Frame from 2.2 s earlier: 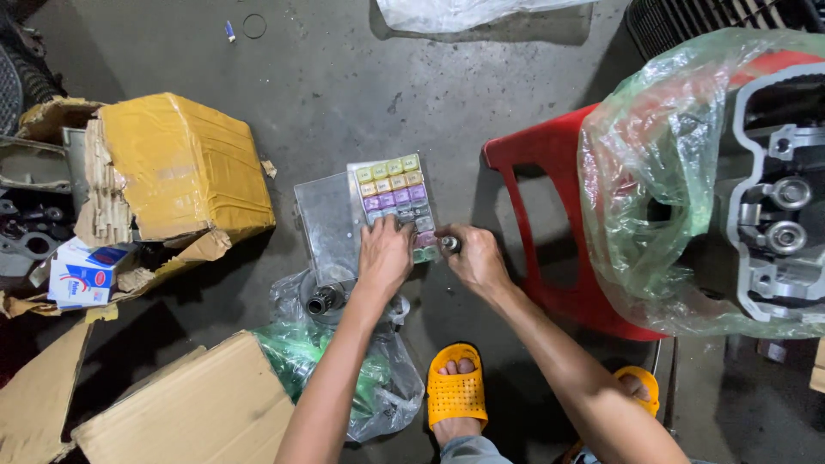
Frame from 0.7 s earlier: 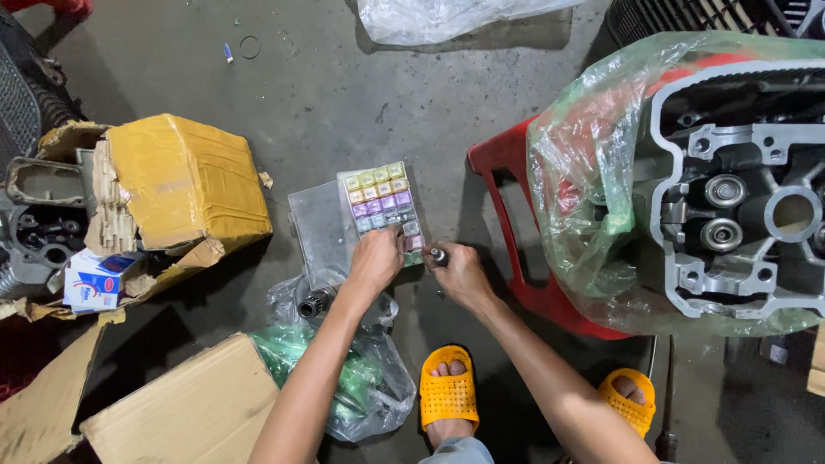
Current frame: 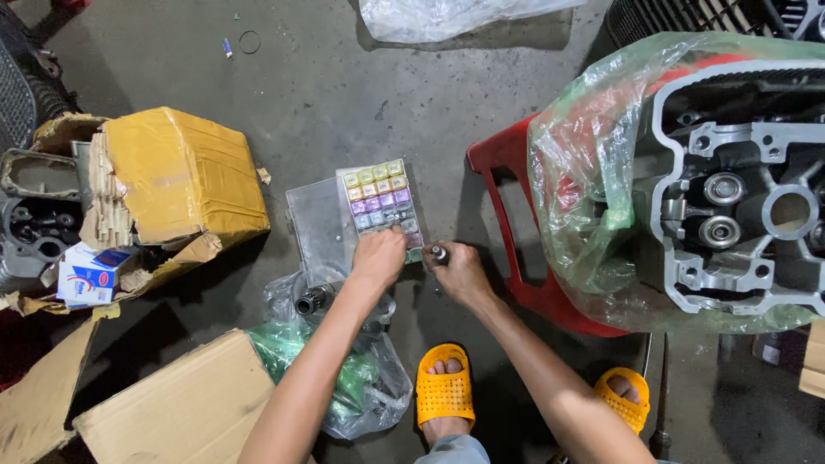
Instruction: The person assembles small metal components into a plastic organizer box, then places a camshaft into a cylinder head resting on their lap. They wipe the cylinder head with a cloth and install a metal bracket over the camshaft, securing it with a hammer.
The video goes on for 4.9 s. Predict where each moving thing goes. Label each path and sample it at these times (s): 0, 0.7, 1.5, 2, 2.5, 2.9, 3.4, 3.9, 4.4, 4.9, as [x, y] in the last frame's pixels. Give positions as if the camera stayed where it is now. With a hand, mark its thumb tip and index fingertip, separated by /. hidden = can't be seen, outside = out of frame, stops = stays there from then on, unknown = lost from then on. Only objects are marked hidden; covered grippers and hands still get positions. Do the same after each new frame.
metal micrometer: [440, 254] [440, 254] [441, 253] [442, 252] [379, 331] [373, 339] [382, 319] [391, 303] [391, 298] [399, 289]
small round metal valve shim: hidden hidden hidden [326, 310] [349, 379] [362, 389] [381, 373] [388, 367] [391, 354] [397, 340]
left hand: [393, 242]/[393, 241] [385, 243]/[386, 239] [391, 239]/[391, 235] [327, 319]/[323, 306] [347, 392]/[329, 333] [358, 390]/[349, 355] [375, 382]/[363, 351] [380, 371]/[372, 337] [388, 361]/[391, 358] [394, 349]/[401, 340]
right hand: [430, 262]/[425, 256] [432, 262]/[427, 256] [431, 262]/[430, 257] [423, 246]/[409, 232] [319, 359]/[279, 332] [333, 364]/[295, 335] [337, 330]/[339, 302] [353, 284]/[338, 296] [361, 274]/[336, 286] [359, 280]/[357, 269]

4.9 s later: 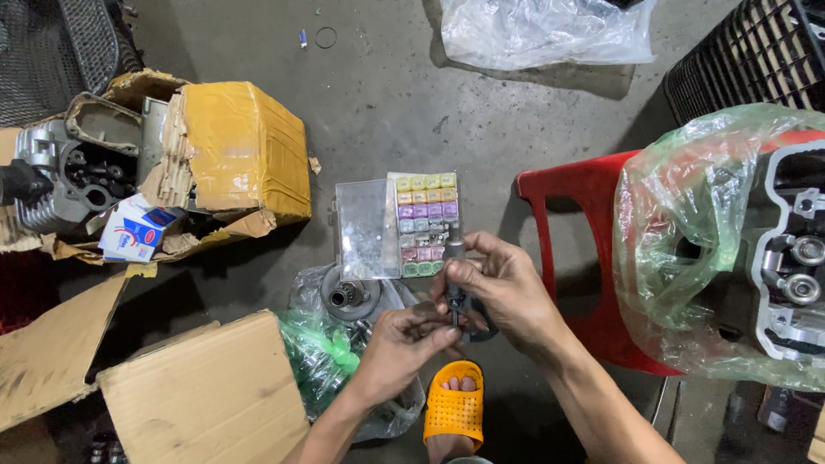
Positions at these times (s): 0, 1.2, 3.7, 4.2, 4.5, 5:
metal micrometer: [456, 284] [454, 204] [408, 197] stops
small round metal valve shim: [458, 330] hidden hidden hidden outside hidden
left hand: [455, 338]/[460, 331] [378, 303]/[396, 287] unknown
right hand: [451, 263]/[443, 253] [416, 205]/[408, 179] outside outside outside outside

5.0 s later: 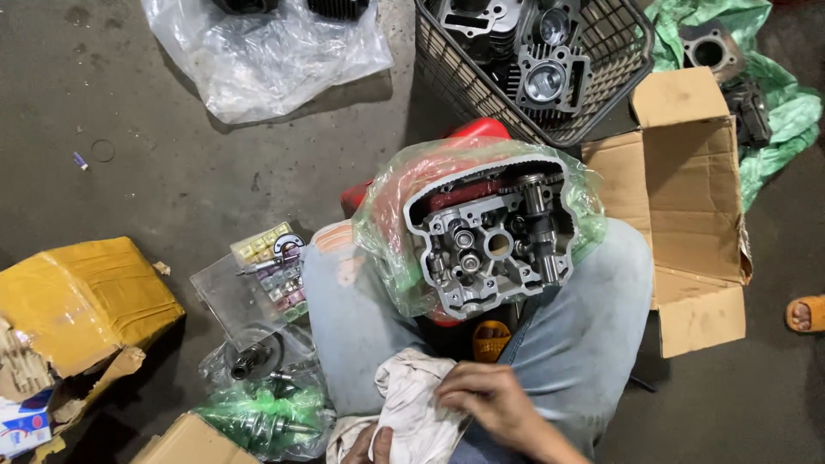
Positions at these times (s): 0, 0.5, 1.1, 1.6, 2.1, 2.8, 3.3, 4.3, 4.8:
white cloth rag: [410, 410] [416, 407] [416, 410] [416, 412] [416, 414] [416, 414] [416, 415] [423, 398] [439, 411]
left hand: [385, 435]/[387, 426] [387, 429]/[386, 420] [388, 426]/[389, 415] [388, 427]/[387, 415] [386, 427]/[384, 416] [385, 426]/[383, 416] [386, 426]/[386, 416] [392, 415]/[392, 407] unknown
right hand: [443, 402]/[436, 399] [564, 316]/[554, 310] [477, 275]/[481, 272] [481, 267]/[481, 266] [481, 265]/[479, 260] [483, 261]/[485, 257] [482, 263]/[481, 263] [484, 293]/[473, 277] [478, 429]/[484, 423]

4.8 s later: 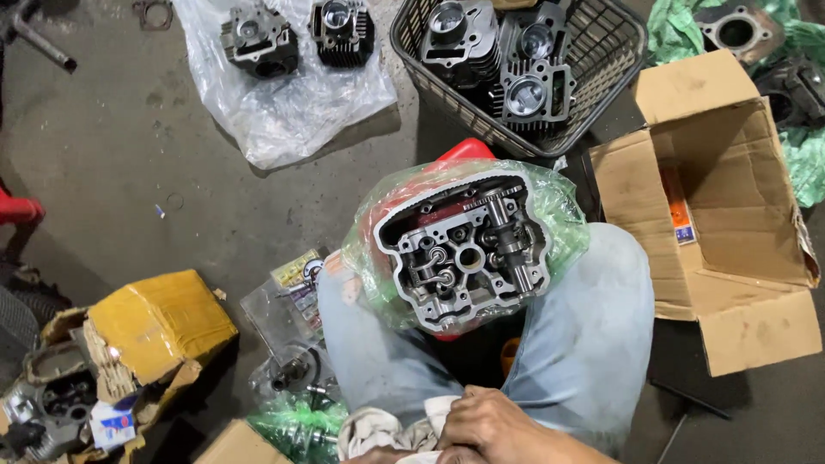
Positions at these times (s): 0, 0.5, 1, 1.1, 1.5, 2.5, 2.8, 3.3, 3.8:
white cloth rag: [406, 436] [566, 419] [506, 341] [502, 338] [504, 330] [527, 307] [532, 313] [515, 315] [510, 320]

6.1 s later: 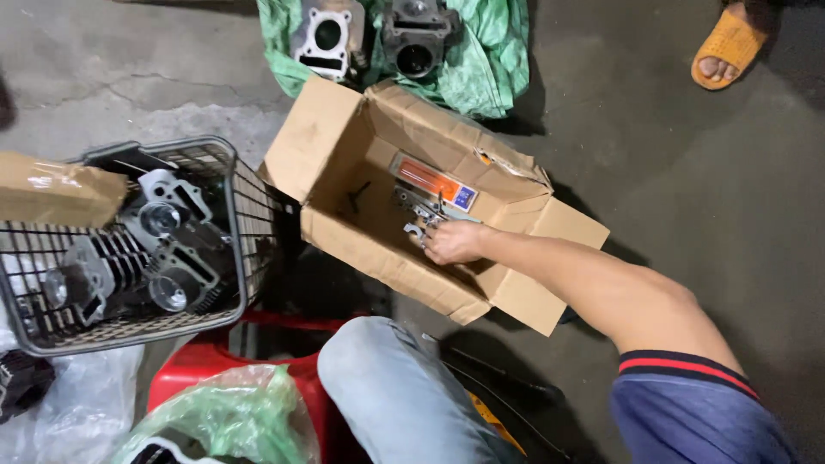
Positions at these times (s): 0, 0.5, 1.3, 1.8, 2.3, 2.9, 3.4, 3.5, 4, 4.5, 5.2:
steel camshaft with gear: [425, 229] [451, 293] outside outside outside outside outside outside outside outside outside
right hand: [433, 248]/[436, 248] [488, 302]/[503, 290] outside outside outside outside outside outside outside outside outside

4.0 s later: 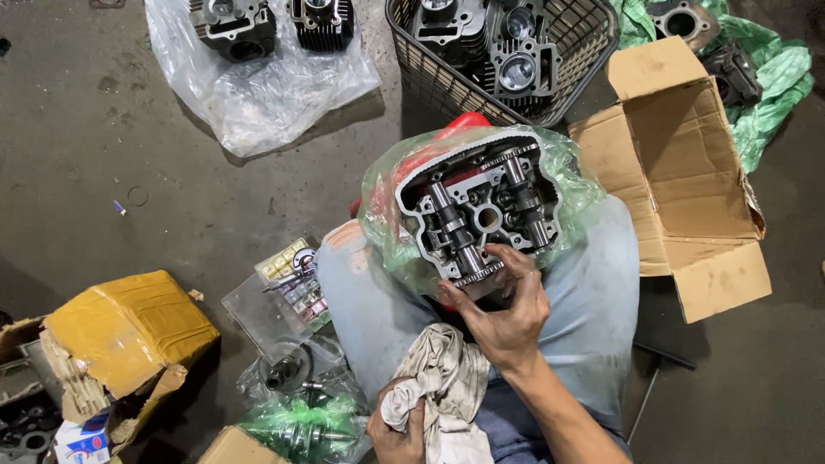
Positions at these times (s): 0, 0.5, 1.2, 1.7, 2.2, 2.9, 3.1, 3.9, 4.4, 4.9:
steel camshaft with gear: [456, 229] [456, 234] [479, 334] [499, 417] [519, 348] [453, 240] [455, 240] [459, 232] [476, 214] [476, 214]
left hand: [420, 404]/[413, 386] [420, 400]/[413, 384] outside/[537, 365] [451, 350]/[510, 334] [432, 334]/[498, 312] [409, 362]/[414, 352] [406, 322]/[408, 313] [424, 207]/[432, 188] [443, 228]/[428, 182] [456, 230]/[433, 171]
right hand: [445, 284]/[497, 253] [482, 284]/[489, 263] outside [540, 405]/[507, 357] [520, 280]/[509, 265] [458, 195]/[449, 181] [451, 193]/[446, 180] [452, 182]/[450, 188] [489, 197]/[492, 195] [467, 238]/[466, 233]

